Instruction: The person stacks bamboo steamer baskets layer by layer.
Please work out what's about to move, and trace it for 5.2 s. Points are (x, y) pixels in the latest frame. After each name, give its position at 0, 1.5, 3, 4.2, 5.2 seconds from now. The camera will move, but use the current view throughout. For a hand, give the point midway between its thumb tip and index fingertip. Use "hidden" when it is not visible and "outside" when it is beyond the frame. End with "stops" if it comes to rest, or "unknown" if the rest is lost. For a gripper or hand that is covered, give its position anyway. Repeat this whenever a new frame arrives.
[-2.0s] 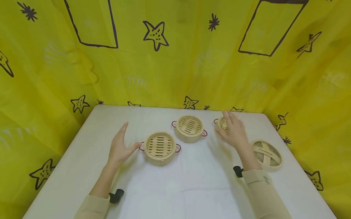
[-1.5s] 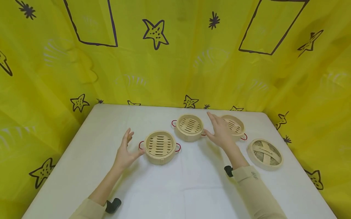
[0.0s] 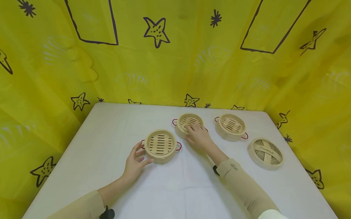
bamboo steamer basket with red handles: (190, 126) (190, 126) (180, 121) (166, 131) (161, 136)
right hand: (188, 132) (188, 135) (180, 132) (165, 144) (161, 150)

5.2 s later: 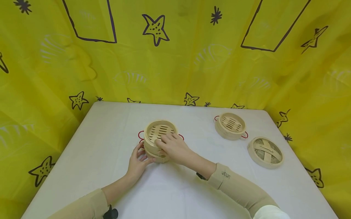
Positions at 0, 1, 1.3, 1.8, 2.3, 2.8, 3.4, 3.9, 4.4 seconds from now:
right hand: (161, 150) (159, 154) (160, 154) (162, 153) (163, 152) (164, 152) (163, 151) (174, 137) (193, 122)

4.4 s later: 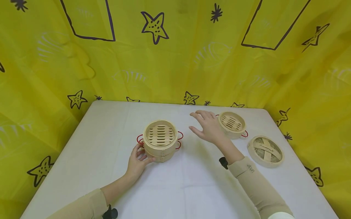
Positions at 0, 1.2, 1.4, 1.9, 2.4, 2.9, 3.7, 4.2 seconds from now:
right hand: (193, 121) (220, 120) (221, 121) (225, 124) (226, 125) (225, 125) stops

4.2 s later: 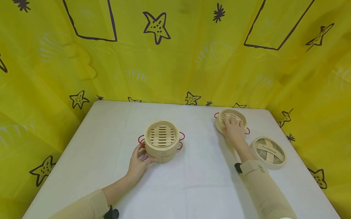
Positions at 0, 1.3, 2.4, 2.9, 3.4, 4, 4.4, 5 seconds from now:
bamboo steamer basket with red handles: (231, 122) (216, 111) (187, 114) (174, 119) (166, 125) (162, 126) stops
right hand: (226, 123) (212, 119) (185, 128) (173, 133) (165, 136) (161, 138) stops

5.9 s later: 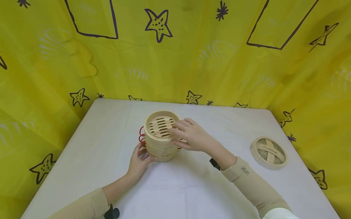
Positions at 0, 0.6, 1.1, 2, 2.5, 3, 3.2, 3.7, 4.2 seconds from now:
right hand: (172, 138) (175, 138) (174, 138) (174, 139) (173, 138) (180, 133) (186, 130) (202, 126) (215, 125)

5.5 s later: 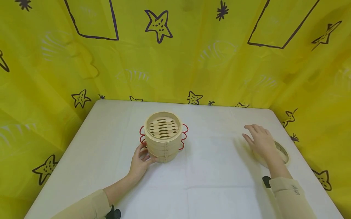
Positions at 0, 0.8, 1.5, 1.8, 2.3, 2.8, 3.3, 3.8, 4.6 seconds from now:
right hand: (247, 132) (264, 142) (273, 146) (275, 148) (275, 149) (274, 150) (275, 149) (275, 149) (274, 146)

